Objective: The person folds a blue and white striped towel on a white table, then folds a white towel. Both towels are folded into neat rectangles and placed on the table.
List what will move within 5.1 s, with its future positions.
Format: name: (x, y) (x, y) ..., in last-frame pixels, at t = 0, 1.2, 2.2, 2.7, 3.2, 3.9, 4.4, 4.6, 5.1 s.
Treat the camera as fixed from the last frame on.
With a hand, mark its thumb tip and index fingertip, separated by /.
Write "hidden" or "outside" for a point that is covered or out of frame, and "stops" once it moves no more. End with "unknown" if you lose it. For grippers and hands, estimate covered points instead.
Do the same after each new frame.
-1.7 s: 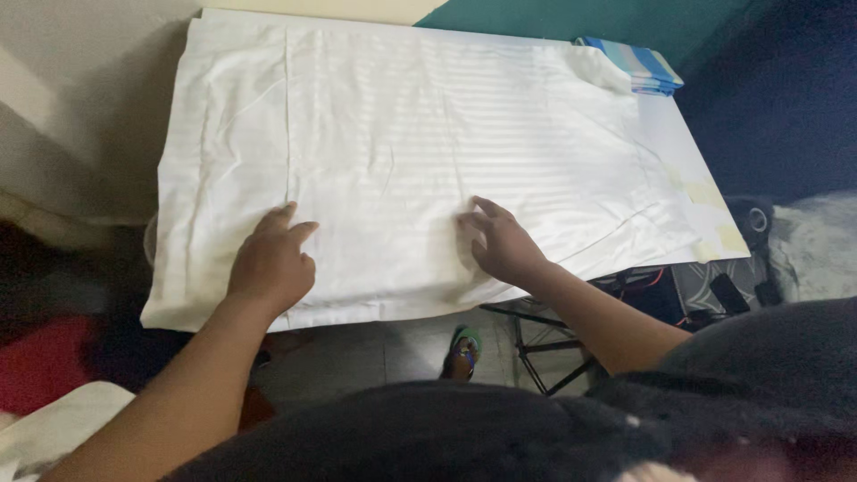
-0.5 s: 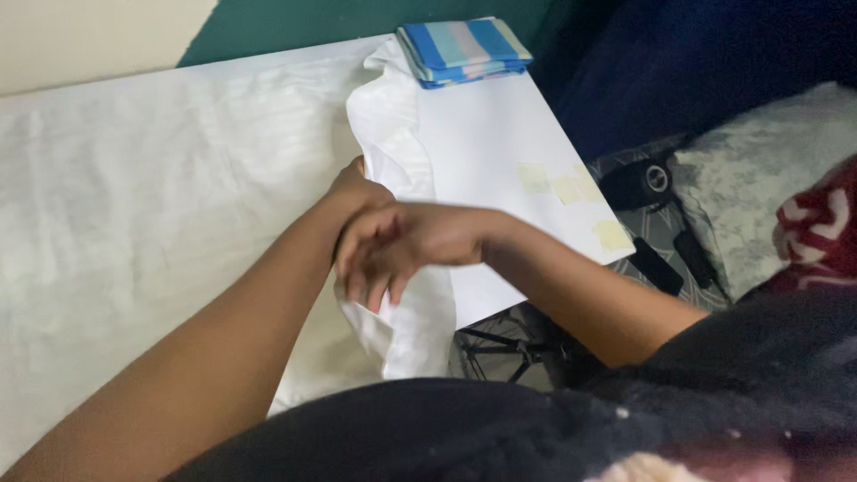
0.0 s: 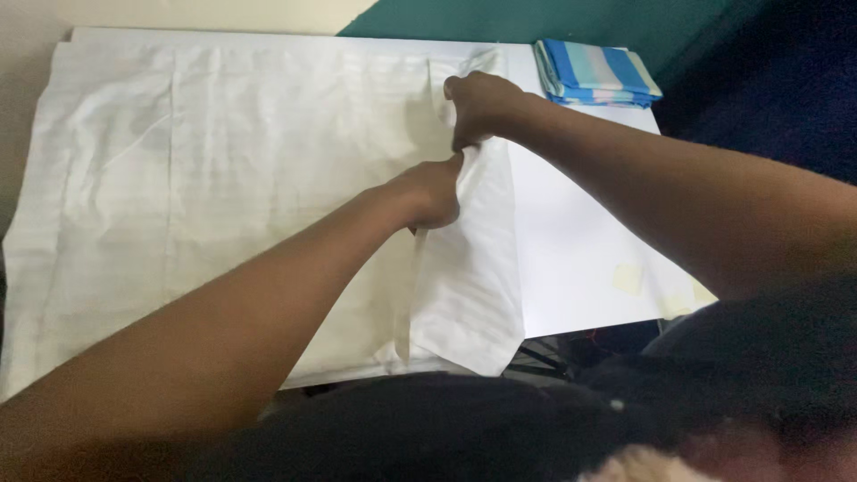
white striped towel: (274, 201) (229, 239) (258, 232) (378, 218) (380, 221) (358, 213) (350, 218) (352, 217) (374, 229)
left hand: (437, 199)/(455, 143) (128, 264)/(128, 267) (108, 256)/(110, 250) (253, 236)/(249, 228) (275, 248)/(263, 238) (252, 281)/(255, 275) (242, 251)/(249, 260) (253, 237)/(254, 241) (250, 231)/(249, 235)
right hand: (462, 139)/(457, 100) (125, 70)/(61, 30) (357, 218)/(356, 173) (487, 211)/(477, 165) (404, 161)/(401, 151) (304, 134)/(316, 121) (237, 158)/(221, 140) (238, 159)/(225, 152) (340, 184)/(330, 177)

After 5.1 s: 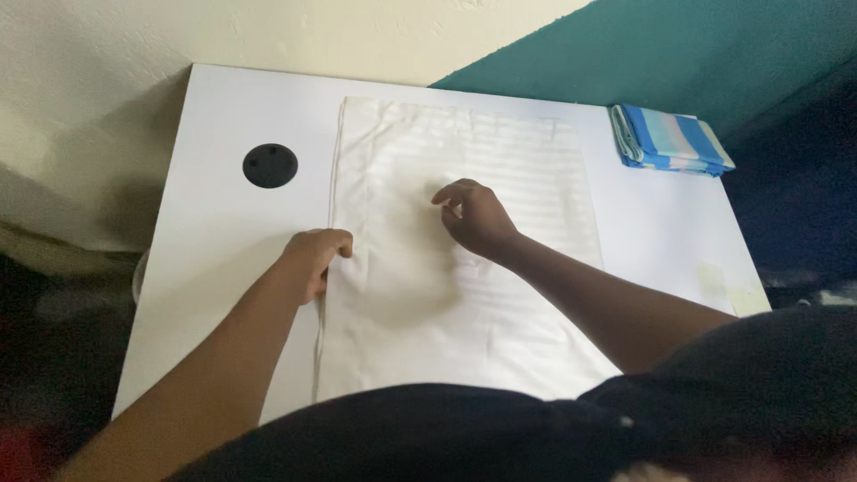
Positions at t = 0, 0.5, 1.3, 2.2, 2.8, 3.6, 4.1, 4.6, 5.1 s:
white striped towel: (458, 254) (458, 242) (472, 262) (478, 280) (544, 261) (513, 245) (396, 262) (388, 281) (388, 281)
left hand: (349, 247)/(345, 251) (378, 271)/(331, 279) (364, 347)/(347, 334) (374, 389)/(360, 386) (381, 242)/(382, 236) (346, 286)/(349, 260) (230, 254)/(201, 253) (269, 226)/(263, 182) (433, 237)/(437, 208)
right hand: (447, 211)/(437, 203) (529, 248)/(511, 222) (572, 309)/(589, 263) (629, 327)/(631, 318) (676, 188)/(679, 161) (404, 230)/(433, 199) (274, 301)/(276, 249) (453, 252)/(455, 221) (577, 251)/(588, 250)

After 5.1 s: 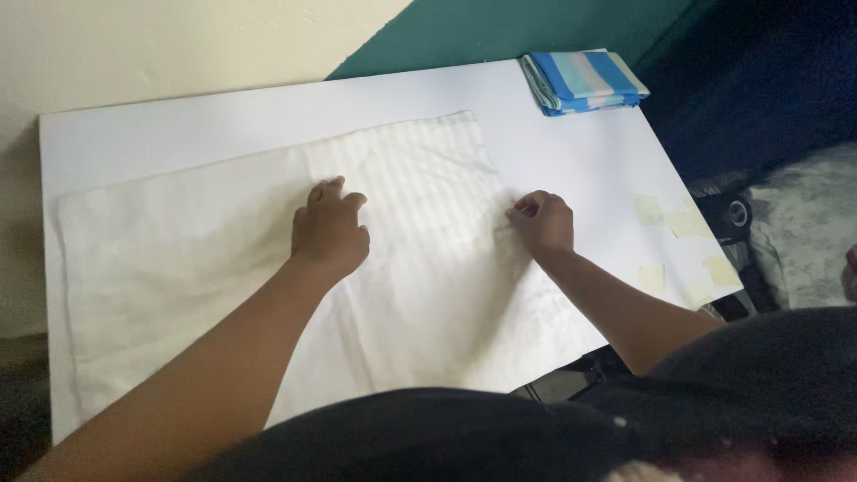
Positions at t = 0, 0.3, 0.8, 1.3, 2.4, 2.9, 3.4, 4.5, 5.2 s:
white striped towel: (328, 281) (324, 264) (334, 273) (351, 271) stops
left hand: (360, 229)/(359, 198) (436, 232)/(442, 213) (455, 229)/(448, 194) (451, 238)/(427, 194) (289, 269)/(229, 246) (266, 284)/(199, 252) (341, 240)/(311, 193) (338, 246)/(296, 208) (331, 297)/(294, 256)
right hand: (510, 212)/(520, 209) (509, 198)/(516, 194) (506, 159)/(513, 163) (522, 222)/(521, 216) (437, 203)/(430, 173) (444, 196)/(445, 157) (531, 147)/(526, 142) (395, 253)/(388, 204) (407, 285)/(408, 235)

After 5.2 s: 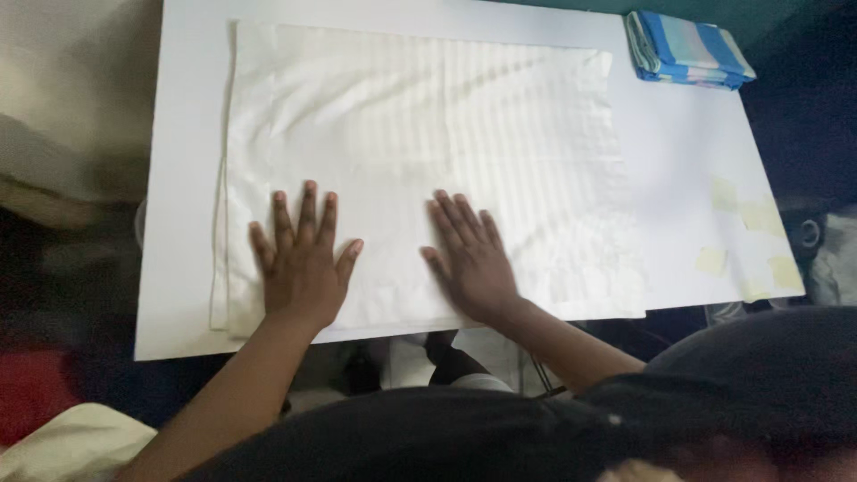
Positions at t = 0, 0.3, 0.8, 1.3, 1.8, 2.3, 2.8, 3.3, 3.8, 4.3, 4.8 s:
white striped towel: (422, 174) (422, 174) (422, 180) (416, 181) (419, 188) (429, 185) (411, 180) (397, 174) (356, 163) (412, 185) (445, 194)
left hand: (355, 243)/(325, 195) (303, 233)/(260, 194) (259, 229)/(247, 231) (241, 224)/(223, 227) (273, 236)/(240, 218) (300, 199)/(309, 213) (280, 174)/(268, 180) (226, 104)/(208, 112) outside outside (496, 42)/(493, 24)
right hand: (434, 247)/(445, 196) (574, 227)/(606, 198) (523, 245)/(542, 202) (424, 253)/(425, 209) (409, 256)/(408, 235) (273, 263)/(306, 200) (290, 235)/(290, 225) (293, 280)/(287, 273) (243, 204)/(250, 216) (521, 208)/(510, 232) (557, 241)/(550, 249)

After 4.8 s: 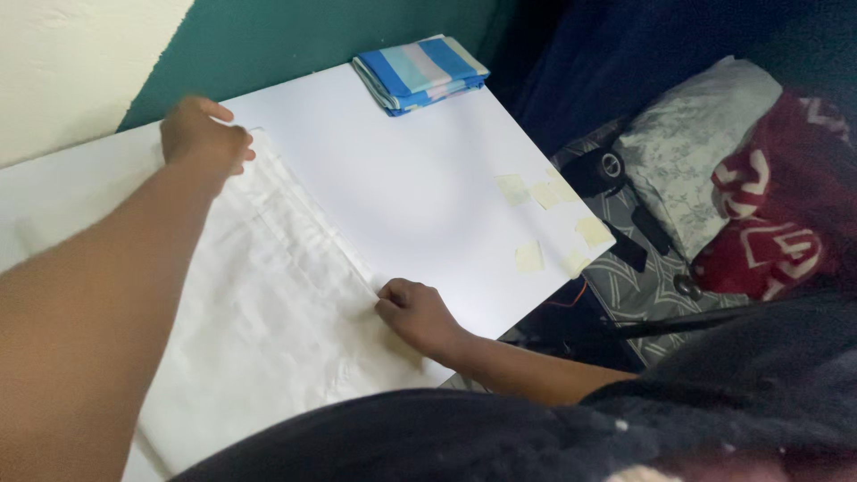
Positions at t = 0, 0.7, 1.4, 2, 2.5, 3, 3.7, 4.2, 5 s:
white striped towel: (254, 301) (212, 291) (204, 299) (200, 278) (210, 273) (221, 276) (214, 279) (164, 290) (116, 334)
left hand: (235, 138)/(224, 122) (83, 314)/(50, 291) (61, 295)/(43, 278) (58, 252)/(35, 242) (87, 264)/(58, 253) (103, 275)/(72, 250) (130, 306)/(99, 261) (158, 279)/(101, 248) (250, 369)/(158, 291)
right hand: (377, 301)/(380, 306) (298, 208)/(302, 215) (265, 170)/(259, 163) (277, 162)/(272, 142) (273, 172)/(288, 176) (290, 157)/(301, 146) (287, 161)/(265, 121) (284, 217)/(315, 199) (348, 309)/(355, 290)

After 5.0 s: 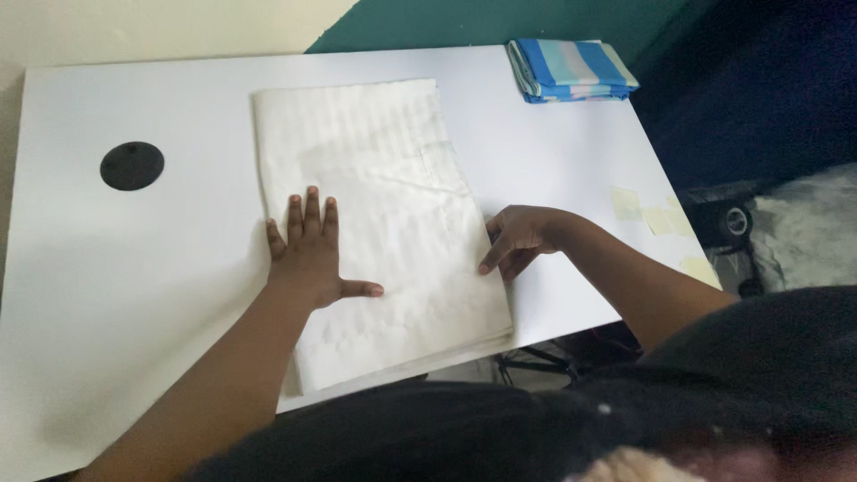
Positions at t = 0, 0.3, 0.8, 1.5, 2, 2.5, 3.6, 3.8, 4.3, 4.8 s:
white striped towel: (375, 217) (376, 207) (314, 245) (314, 245) (314, 245) (314, 245) (314, 245) (314, 245) (314, 245) (338, 269)
left hand: (382, 293)/(327, 199) (398, 288)/(363, 216) (379, 289)/(350, 253) (371, 304)/(329, 245) (296, 238)/(245, 181) (317, 187)/(282, 131) (350, 335)/(322, 273) (353, 370)/(317, 286) (316, 364)/(333, 312) (318, 337)/(309, 334)
right hand: (481, 271)/(482, 257) (486, 316)/(493, 319) (464, 228)/(452, 218) (456, 182)/(468, 144) (373, 189)/(377, 140) (343, 162)/(337, 108) (366, 274)/(378, 219) (421, 274)/(440, 227) (371, 365)/(382, 290) (445, 336)/(420, 305)

